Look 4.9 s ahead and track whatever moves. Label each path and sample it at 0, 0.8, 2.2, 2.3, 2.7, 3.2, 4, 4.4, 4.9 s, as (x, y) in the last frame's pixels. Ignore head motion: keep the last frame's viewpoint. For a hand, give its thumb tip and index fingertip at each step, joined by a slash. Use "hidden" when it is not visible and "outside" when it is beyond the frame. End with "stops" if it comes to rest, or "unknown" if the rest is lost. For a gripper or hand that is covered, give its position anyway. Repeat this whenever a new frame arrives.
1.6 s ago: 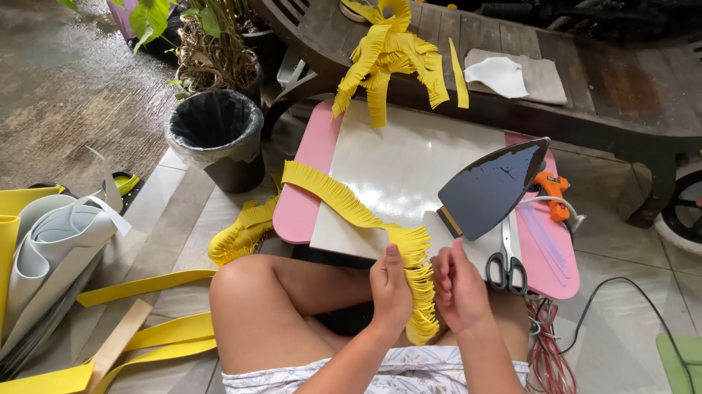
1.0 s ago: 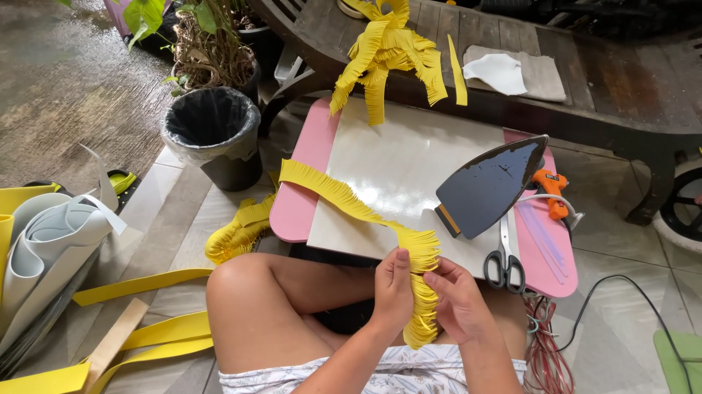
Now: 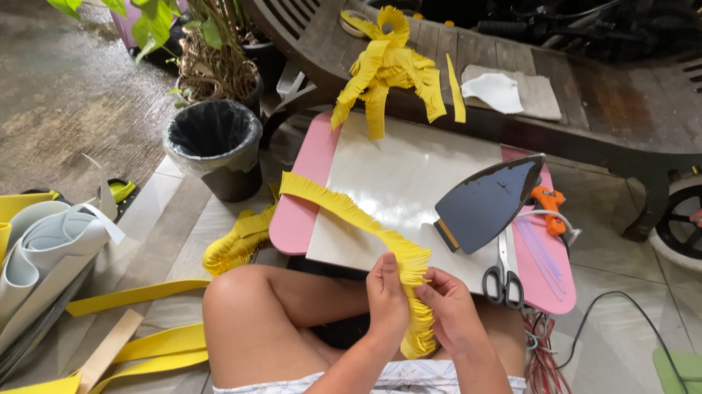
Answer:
left hand: (387, 257)/(409, 266) (378, 258)/(400, 270) (382, 261)/(394, 268) (392, 265)/(407, 276) (411, 272)/(410, 294) (400, 283)/(416, 295) (411, 266)/(410, 251) (415, 270)/(413, 250) (414, 272)/(414, 256)
right hand: (418, 288)/(416, 280) (450, 280)/(426, 286) (417, 294)/(426, 282) (420, 293)/(422, 278) (458, 283)/(426, 283) (435, 271)/(415, 292) (462, 286)/(461, 289) (440, 293)/(443, 283) (445, 291)/(448, 281)

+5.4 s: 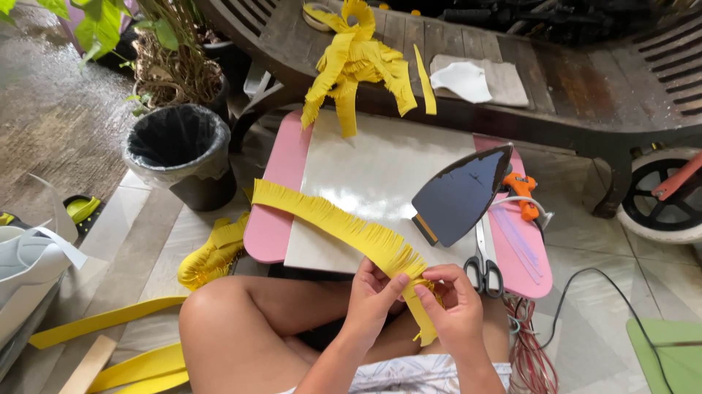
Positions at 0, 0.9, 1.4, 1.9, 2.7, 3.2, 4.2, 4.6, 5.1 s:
long yellow fringed foam strip: (325, 214) (328, 217) (324, 219) (334, 210) (346, 136) (347, 151) (346, 153) (348, 154) (343, 167)
left hand: (404, 279)/(397, 258) (409, 279)/(401, 260) (403, 272)/(394, 258) (393, 253)/(393, 244) (361, 158)/(362, 155) (367, 174)/(365, 168) (366, 172)/(360, 165) (369, 175)/(367, 172) (385, 198)/(380, 197)
right hand: (418, 293)/(426, 279) (423, 287)/(427, 278) (402, 299)/(415, 278) (433, 279)/(437, 272) (445, 254)/(454, 252) (442, 250)/(443, 244) (441, 242)/(441, 232) stops

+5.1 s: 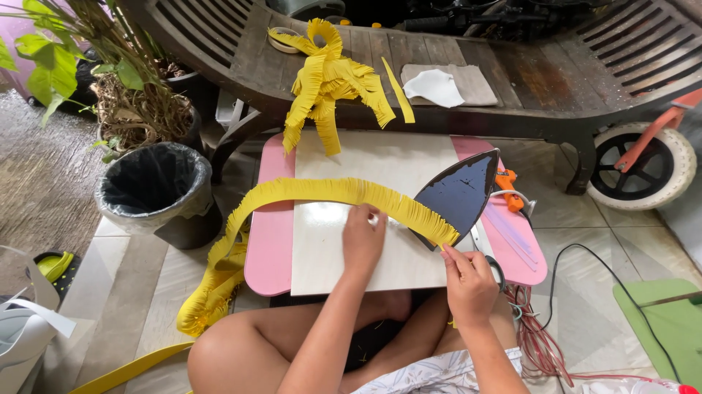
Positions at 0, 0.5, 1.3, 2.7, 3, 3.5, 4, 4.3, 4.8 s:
long yellow fringed foam strip: (336, 190) (335, 188) (335, 192) (324, 195) (325, 196) (326, 195) (324, 197) stops
black-handled scissors: (482, 252) (482, 252) (482, 252) (530, 257) (458, 280) (442, 265) (448, 260) stops
left hand: (383, 216)/(376, 215) (409, 227)/(399, 225) (406, 227)/(394, 222) (398, 229)/(386, 223) (398, 229)/(385, 225) (397, 230)/(384, 224) stops
right hand: (447, 255)/(448, 245) (445, 258)/(444, 249) (445, 264)/(440, 251) (538, 284)/(536, 270) (477, 296)/(468, 289) (462, 278)/(453, 277) (472, 273)/(463, 272) (474, 273)/(465, 275) (476, 275)/(469, 277)

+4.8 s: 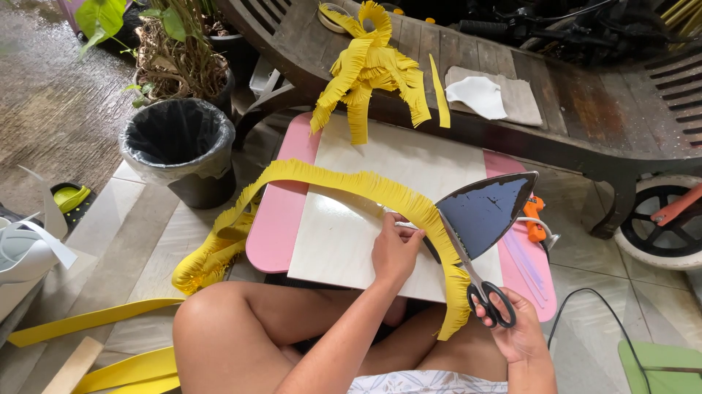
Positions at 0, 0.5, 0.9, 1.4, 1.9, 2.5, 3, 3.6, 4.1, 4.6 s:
long yellow fringed foam strip: (352, 184) (354, 184) (353, 182) (356, 183) (356, 182) (356, 182) (359, 180) (363, 179) stops
left hand: (420, 233)/(405, 223) (417, 232)/(407, 222) (412, 228)/(384, 207) (412, 231)/(406, 220) (412, 233)/(411, 217) (417, 236)/(413, 216) (420, 235)/(417, 215) stops

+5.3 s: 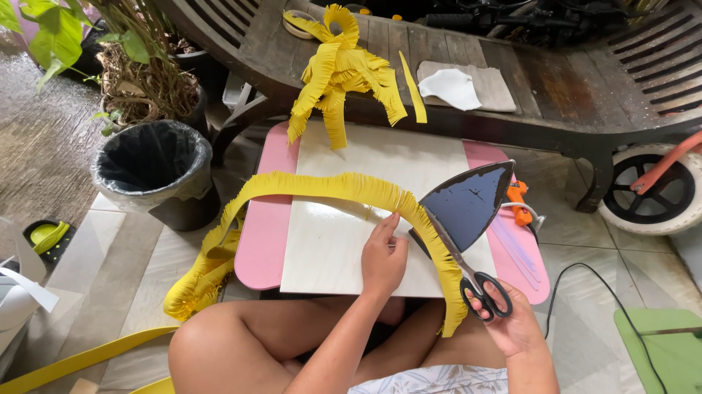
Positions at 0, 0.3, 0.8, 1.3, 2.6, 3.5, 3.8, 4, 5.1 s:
long yellow fringed foam strip: (339, 186) (336, 186) (338, 188) (337, 188) (338, 187) (341, 188) (348, 188) (352, 191) (322, 256)
black-handled scissors: (464, 269) (462, 269) (451, 272) (452, 267) (455, 273) (469, 290) (478, 295) (513, 299) (499, 272)
left hand: (401, 240)/(398, 217) (401, 240)/(397, 218) (397, 242)/(396, 218) (397, 242)/(396, 218) (398, 241)/(396, 219) (401, 243)/(400, 219) (406, 243)/(403, 218) (407, 238)/(402, 217) (356, 298)/(370, 309)
right hand: (490, 284)/(478, 285) (484, 286)/(476, 286) (471, 287)/(464, 283) (473, 283)/(466, 281) (476, 289)/(471, 286) (490, 309)/(484, 299) (500, 312)/(492, 303) (535, 320)/(521, 303) (502, 288)/(508, 285)

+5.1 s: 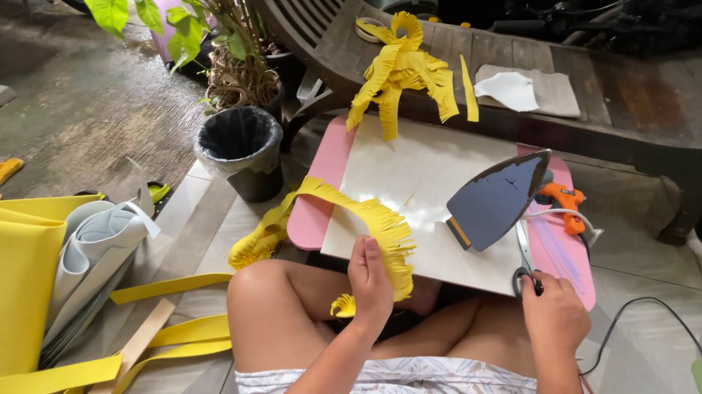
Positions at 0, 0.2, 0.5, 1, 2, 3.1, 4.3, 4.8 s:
long yellow fringed foam strip: (349, 205) (344, 212) (331, 222) (332, 220) (338, 216) (328, 218) (333, 224) (335, 228)
left hand: (371, 243)/(383, 256) (381, 252)/(393, 267) (412, 263)/(412, 281) (411, 259)/(413, 282) (390, 264)/(408, 281) (395, 271)/(408, 293) (405, 279)/(419, 298) (409, 278)/(420, 287)
right hand: (529, 280)/(538, 279) (535, 270)/(525, 268) (448, 265)/(421, 259) (448, 248)/(425, 269) (435, 260)/(416, 284) (444, 296)/(427, 316) (445, 281)/(418, 298) (474, 278)/(431, 285)

